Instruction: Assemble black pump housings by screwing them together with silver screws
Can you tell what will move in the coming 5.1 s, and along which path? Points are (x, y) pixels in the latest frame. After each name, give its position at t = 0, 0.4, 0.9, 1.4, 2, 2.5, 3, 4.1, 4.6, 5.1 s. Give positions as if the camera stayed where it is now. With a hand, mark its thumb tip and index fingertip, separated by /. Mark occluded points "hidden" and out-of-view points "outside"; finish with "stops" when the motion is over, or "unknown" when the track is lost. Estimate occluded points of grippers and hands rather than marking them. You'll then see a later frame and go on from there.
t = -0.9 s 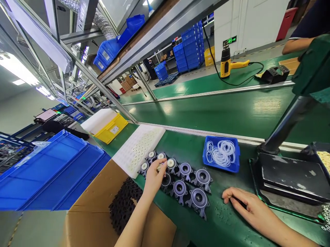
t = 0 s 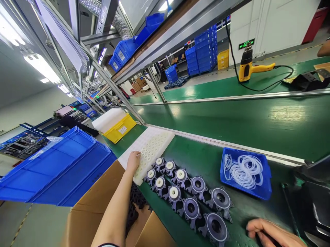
white cylindrical rotor: hidden (136, 149) (140, 151) (147, 155) (192, 177) (197, 182) stops
white cylindrical rotor: hidden hidden hidden (143, 162) hidden hidden (189, 203) (192, 206) stops
white cylindrical rotor: hidden hidden hidden hidden hidden hidden hidden hidden (147, 149) (158, 155)
left hand: (141, 150)/(140, 149) (137, 148)/(136, 147) (142, 151)/(142, 151) (141, 155)/(145, 153) (196, 181)/(194, 181) (195, 189)/(197, 185) (195, 203)/(196, 197) (143, 148)/(142, 148) (145, 145)/(145, 147) (153, 152)/(156, 153)

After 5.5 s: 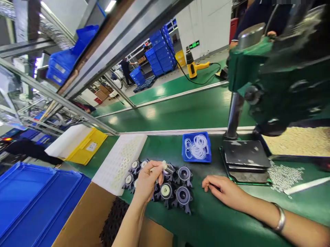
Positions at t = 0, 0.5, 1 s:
white cylindrical rotor: (166, 166) (184, 171) (184, 171)
white cylindrical rotor: (141, 170) (167, 176) hidden
left hand: (162, 165)/(162, 168) (174, 175)/(176, 171) unknown

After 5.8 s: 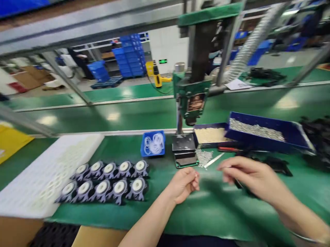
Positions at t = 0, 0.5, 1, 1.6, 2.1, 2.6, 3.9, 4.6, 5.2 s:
small white-tipped valve pin: hidden (193, 170) (195, 172) (191, 172) (197, 172) (191, 176) hidden (199, 178) (195, 179)
black pump cover with nozzle: hidden (237, 170) (237, 170) (237, 170) (237, 170) (237, 170) (198, 177) (190, 175) (191, 179)
left hand: (199, 172)/(198, 177) (189, 169)/(187, 176) (188, 169)/(186, 174) (188, 171)/(187, 173) (189, 171)/(188, 174) (190, 172)/(189, 176) (194, 186)/(190, 166) (199, 184)/(191, 166) (195, 185)/(194, 168)
right hand: (230, 172)/(225, 170) (195, 173)/(192, 174) (198, 171)/(197, 170) (196, 173)/(197, 175) (198, 176)/(197, 176) (194, 179)/(195, 186) (214, 188)/(208, 186) (204, 181)/(201, 183) (202, 185)/(202, 192)

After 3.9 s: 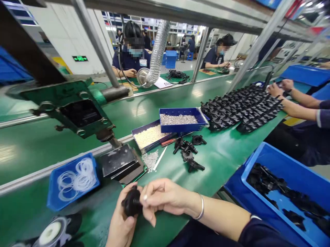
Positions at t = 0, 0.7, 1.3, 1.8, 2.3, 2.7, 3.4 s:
white cylindrical rotor: outside outside outside outside outside (118, 225) hidden
black pump housing base: outside outside outside outside outside (123, 225) (141, 206)
small white-tipped valve pin: hidden (144, 194) (141, 197) (150, 212) (144, 227) (143, 201) hidden
black pump cover with nozzle: (132, 202) (131, 199) (135, 201) (143, 203) (143, 210) (146, 187) (132, 196)
left hand: (133, 214)/(132, 186) (144, 202)/(133, 185) (143, 203)/(137, 185) (139, 214)/(144, 193) outside (124, 240)/(119, 214) (152, 213)/(127, 186)
right hand: (150, 204)/(147, 203) (148, 195)/(147, 197) (148, 200)/(151, 207) (147, 201)/(144, 191) (147, 203)/(141, 206) (145, 183)/(143, 181) (133, 197)/(136, 193)

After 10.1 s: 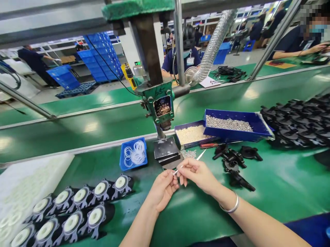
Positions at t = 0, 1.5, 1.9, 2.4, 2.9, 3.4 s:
small white-tipped valve pin: (176, 172) hidden (198, 203) (182, 181) (180, 180) hidden
black pump cover with nozzle: (240, 181) (237, 178) (188, 180) (176, 178) (180, 180) (185, 182)
left hand: (175, 173)/(176, 176) (193, 191)/(192, 179) (191, 188)/(187, 170) (169, 170)/(178, 165) unknown
right hand: (180, 169)/(180, 170) (248, 189)/(246, 192) (205, 213)/(203, 208) (186, 185)/(185, 189) (186, 186)/(185, 193) (190, 187)/(184, 173)

